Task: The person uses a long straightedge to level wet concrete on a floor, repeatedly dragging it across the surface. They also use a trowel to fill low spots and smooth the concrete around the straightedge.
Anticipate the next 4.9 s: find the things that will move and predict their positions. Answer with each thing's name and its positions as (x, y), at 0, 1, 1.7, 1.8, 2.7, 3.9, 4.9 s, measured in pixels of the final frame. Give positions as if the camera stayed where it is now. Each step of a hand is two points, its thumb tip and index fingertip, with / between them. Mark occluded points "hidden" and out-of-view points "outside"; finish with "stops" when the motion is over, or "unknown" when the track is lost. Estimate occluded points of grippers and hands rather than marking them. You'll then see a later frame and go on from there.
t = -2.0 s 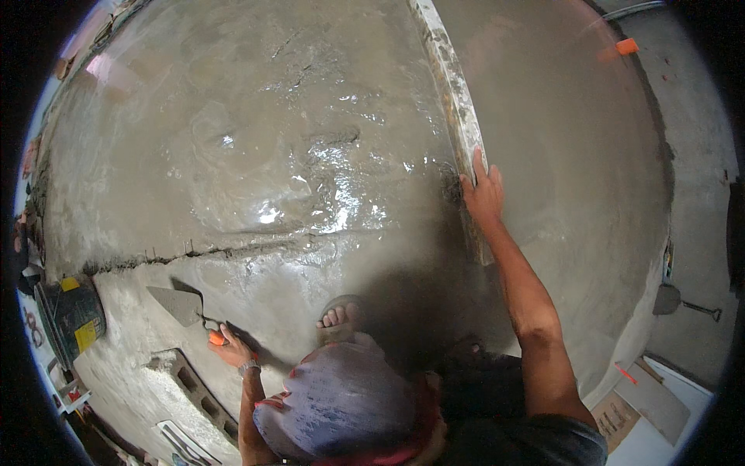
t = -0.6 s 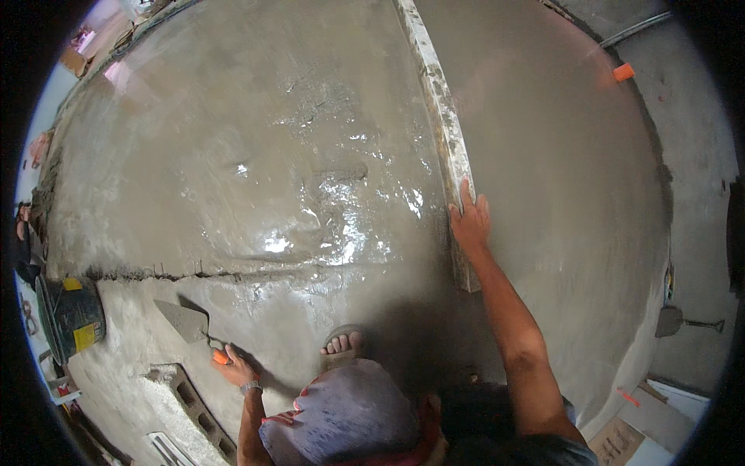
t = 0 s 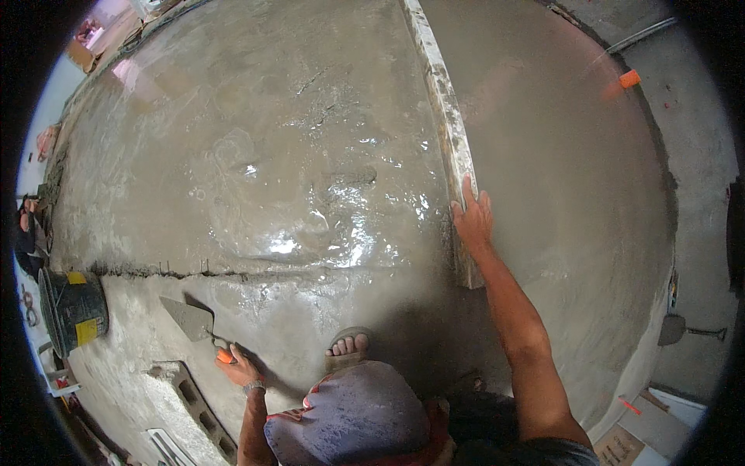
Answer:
long metal straightedge: (452, 128) (449, 150) (446, 140) (443, 148) (434, 139) (431, 148) (421, 140)
right hand: (455, 207)/(470, 176) (451, 217)/(465, 187) (444, 207)/(458, 176) (444, 215)/(457, 183) (437, 217)/(450, 184) (430, 208)/(442, 176) (420, 207)/(434, 174)

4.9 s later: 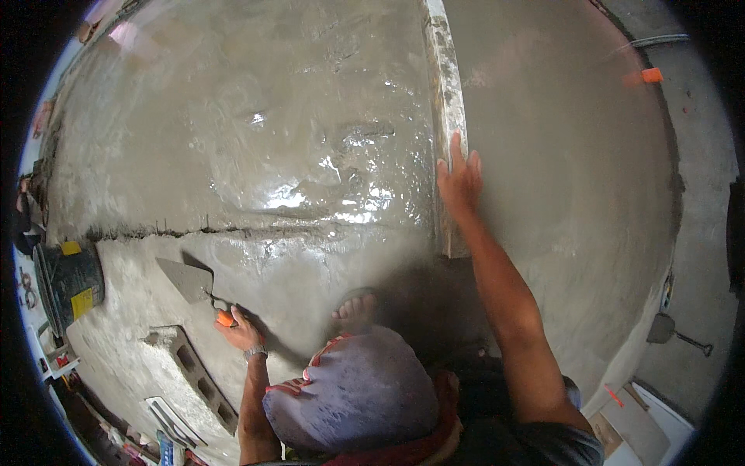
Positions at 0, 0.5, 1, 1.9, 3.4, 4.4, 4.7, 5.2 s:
long metal straightedge: (448, 97) (445, 80) (444, 78) (439, 88) (437, 76) (427, 88) (422, 81) (422, 85)
right hand: (441, 166)/(459, 133) (439, 157)/(456, 125) (438, 157)/(454, 124) (433, 164)/(449, 130) (433, 155)/(447, 122) (424, 171)/(438, 136) (421, 164)/(434, 130) (418, 166)/(431, 132)

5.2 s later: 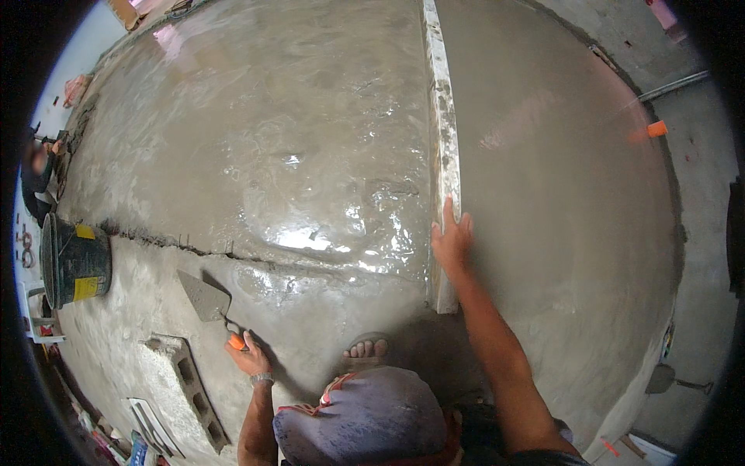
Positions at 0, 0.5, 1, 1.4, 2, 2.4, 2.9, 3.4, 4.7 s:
long metal straightedge: (447, 151) (443, 154) (441, 144) (439, 147) (440, 150) (436, 143) (431, 156) (424, 155) (416, 148)
right hand: (436, 226)/(451, 195) (434, 230)/(448, 199) (434, 220)/(448, 187) (430, 222)/(444, 191) (430, 222)/(444, 191) (425, 221)/(439, 189) (422, 233)/(435, 200) (416, 233)/(429, 200) (408, 227)/(421, 193)

